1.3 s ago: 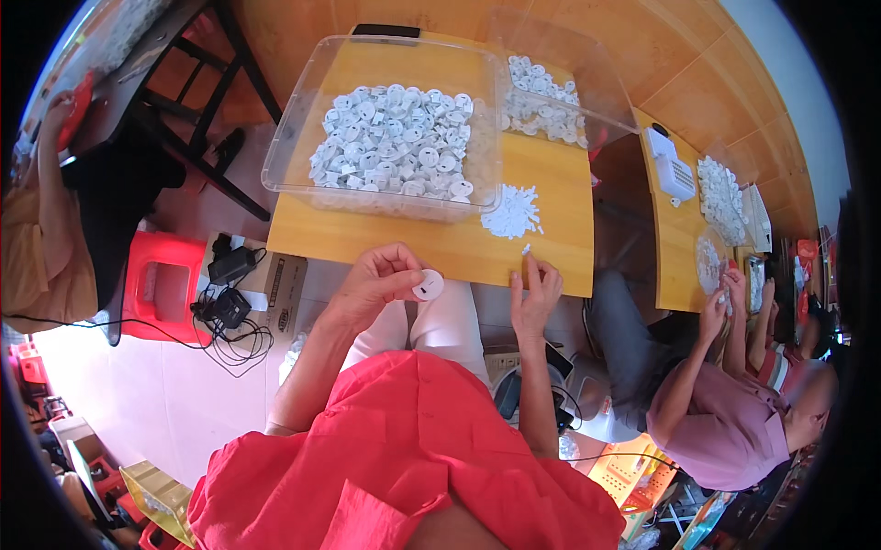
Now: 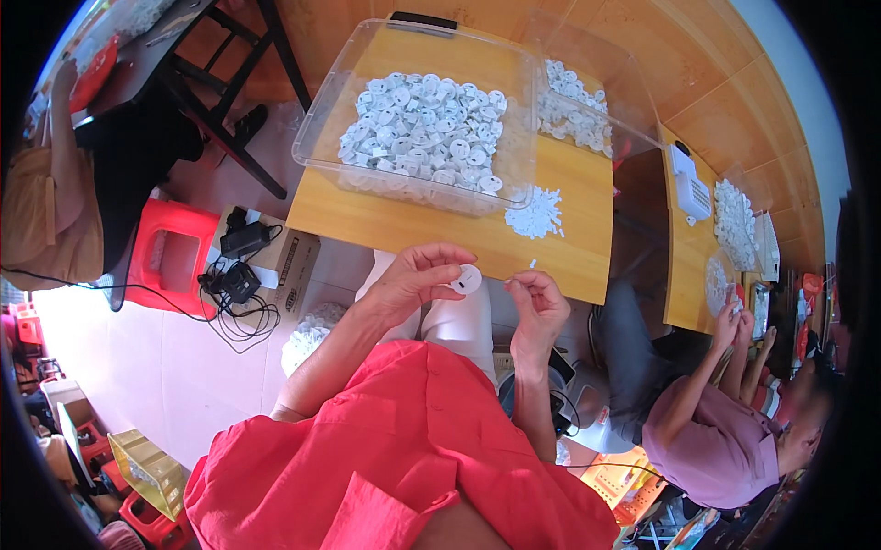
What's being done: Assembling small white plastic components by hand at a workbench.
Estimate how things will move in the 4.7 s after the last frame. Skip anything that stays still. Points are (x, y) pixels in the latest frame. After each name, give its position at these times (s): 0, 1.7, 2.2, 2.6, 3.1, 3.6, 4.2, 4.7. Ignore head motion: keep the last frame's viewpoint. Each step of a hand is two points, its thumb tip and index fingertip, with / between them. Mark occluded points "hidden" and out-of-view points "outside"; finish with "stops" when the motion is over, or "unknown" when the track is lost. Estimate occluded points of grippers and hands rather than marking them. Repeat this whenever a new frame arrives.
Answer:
round white plastic disc: (467, 279) (475, 277) (476, 277) (480, 276) stops
small white plastic pin: (505, 282) (488, 285) (484, 282) hidden hidden hidden hidden hidden
left hand: (457, 269)/(468, 256) (465, 295)/(465, 266) (468, 296)/(467, 267) (468, 285)/(471, 266) (468, 284)/(469, 269) (471, 287)/(474, 274) (474, 286)/(476, 267) (475, 290)/(481, 273)
right hand: (512, 283)/(518, 276) (491, 288)/(495, 282) stops

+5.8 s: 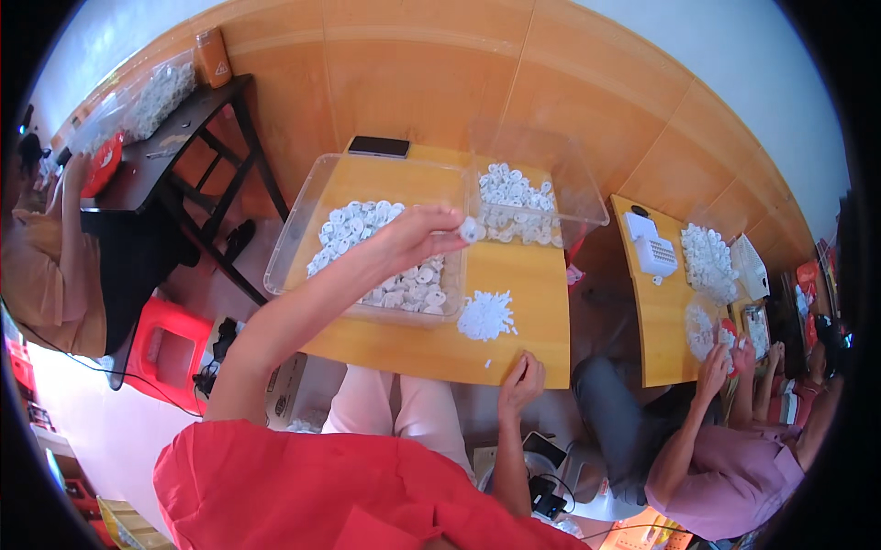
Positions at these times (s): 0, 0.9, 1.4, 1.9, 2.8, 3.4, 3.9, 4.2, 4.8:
round white plastic disc: hidden hidden (421, 225) (414, 283) (417, 375) (420, 381) stops
small white plastic pin: (487, 363) (487, 363) (485, 357) (474, 362) (446, 375) (430, 384) (422, 387) stops
left hand: (457, 216)/(461, 220) (423, 259)/(425, 250) (421, 233)/(421, 228) (399, 268)/(419, 269) (400, 365)/(420, 359) (405, 374)/(425, 367) stops
right hand: (526, 359)/(526, 354) (524, 354)/(526, 349) (479, 381)/(495, 360) (486, 383)/(487, 376) (452, 378)/(458, 369) (439, 387)/(444, 382) (436, 391)/(438, 385) (443, 391)/(443, 388) (437, 391)/(433, 388)

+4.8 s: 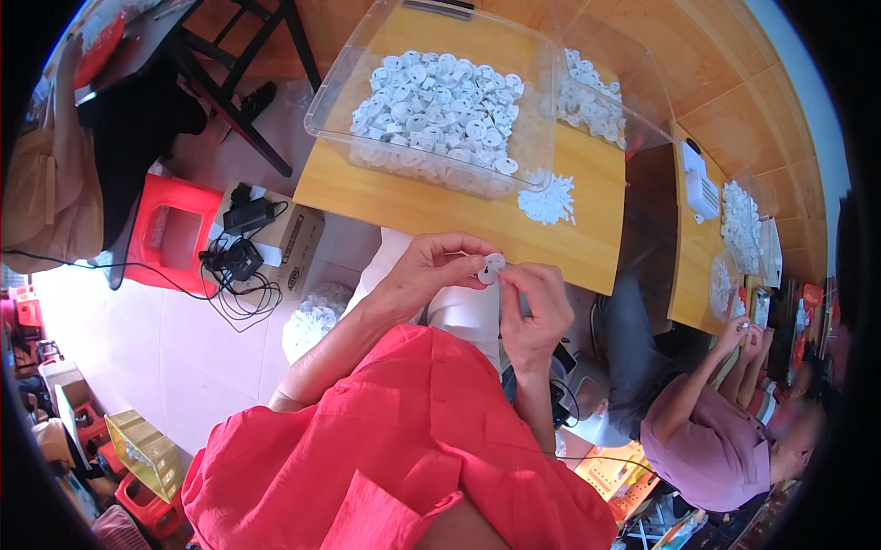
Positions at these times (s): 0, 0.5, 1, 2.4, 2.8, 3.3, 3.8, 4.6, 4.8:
round white plastic disc: (491, 268) (494, 270) (496, 273) (495, 264) (505, 239) (593, 88) hidden hidden hidden
left hand: (479, 260)/(494, 252) (484, 263)/(499, 255) (485, 264)/(499, 256) (480, 252)/(496, 249) (486, 222)/(504, 223) (592, 72)/(593, 82) (544, 51)/(542, 58) (510, 111)/(515, 98) (504, 109)/(506, 97)
right hand: (510, 277)/(511, 274) (511, 280)/(514, 274) (513, 279)/(517, 280) (507, 278)/(507, 265) (535, 262)/(542, 243) (562, 252)/(565, 242) stops

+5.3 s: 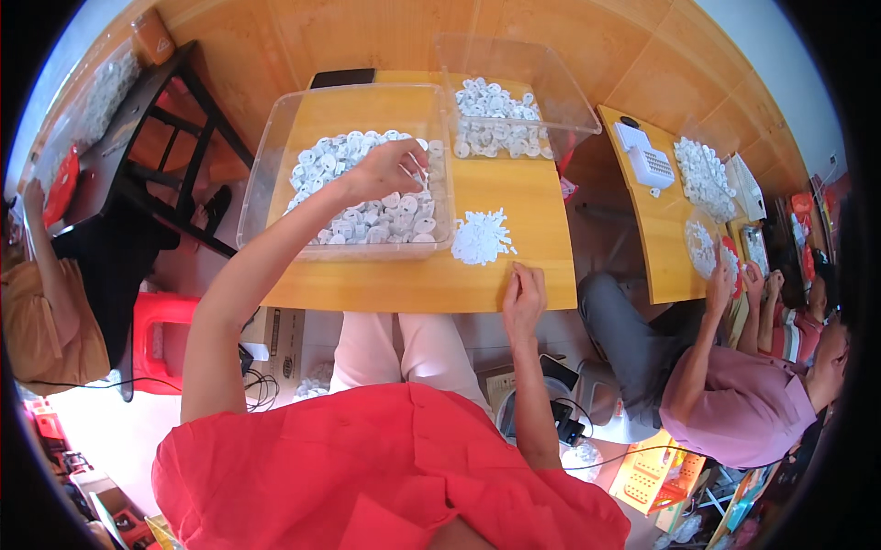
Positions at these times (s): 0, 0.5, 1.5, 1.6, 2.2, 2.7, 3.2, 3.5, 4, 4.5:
round white plastic disc: (417, 170) (362, 301) (399, 305) (400, 305) (403, 306) (407, 308) (409, 309) (412, 311) (419, 312) (420, 313)
small white plastic pin: hidden (502, 272) (484, 307) (483, 308) (428, 316) (417, 312) (417, 313) hidden hidden hidden
left hand: (419, 191)/(423, 172) (358, 315)/(358, 282) (385, 309)/(394, 285) (385, 310)/(394, 286) (389, 315)/(397, 289) (395, 320)/(401, 292) (399, 320)/(405, 293) (402, 322)/(408, 294) (409, 322)/(415, 296) (411, 322)/(415, 295)
right hand: (518, 275)/(519, 264) (511, 291)/(511, 273) (489, 316)/(486, 307) (488, 315)/(486, 309) (438, 313)/(439, 304) (423, 316)/(422, 308) (423, 317)/(425, 311) (426, 317)/(430, 311) (431, 320)/(438, 311) (435, 319)/(439, 317)

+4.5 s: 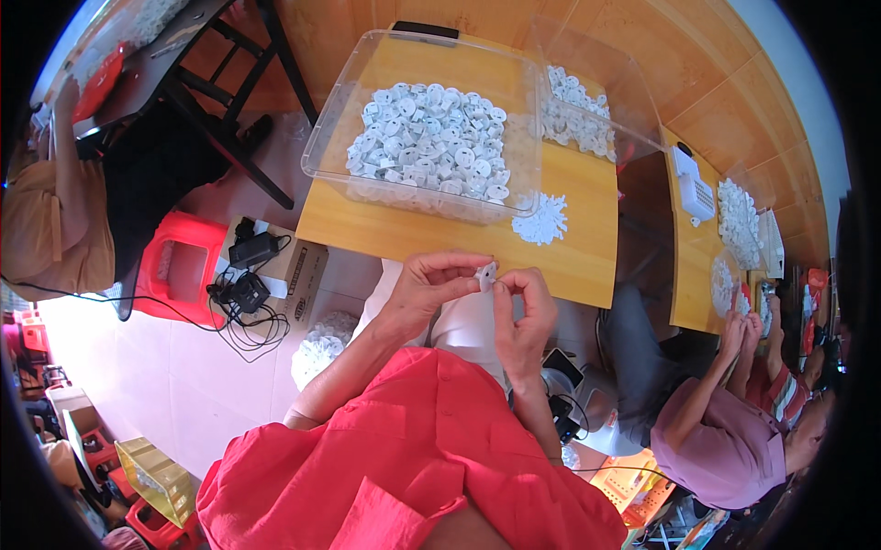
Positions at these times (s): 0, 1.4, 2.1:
round white plastic disc: (486, 276) (493, 279) (499, 245)
left hand: (475, 284)/(484, 258) (481, 286)/(489, 259) (488, 249)/(497, 223)
right hand: (500, 286)/(505, 284) (510, 293)/(519, 286) (534, 278)/(541, 260)

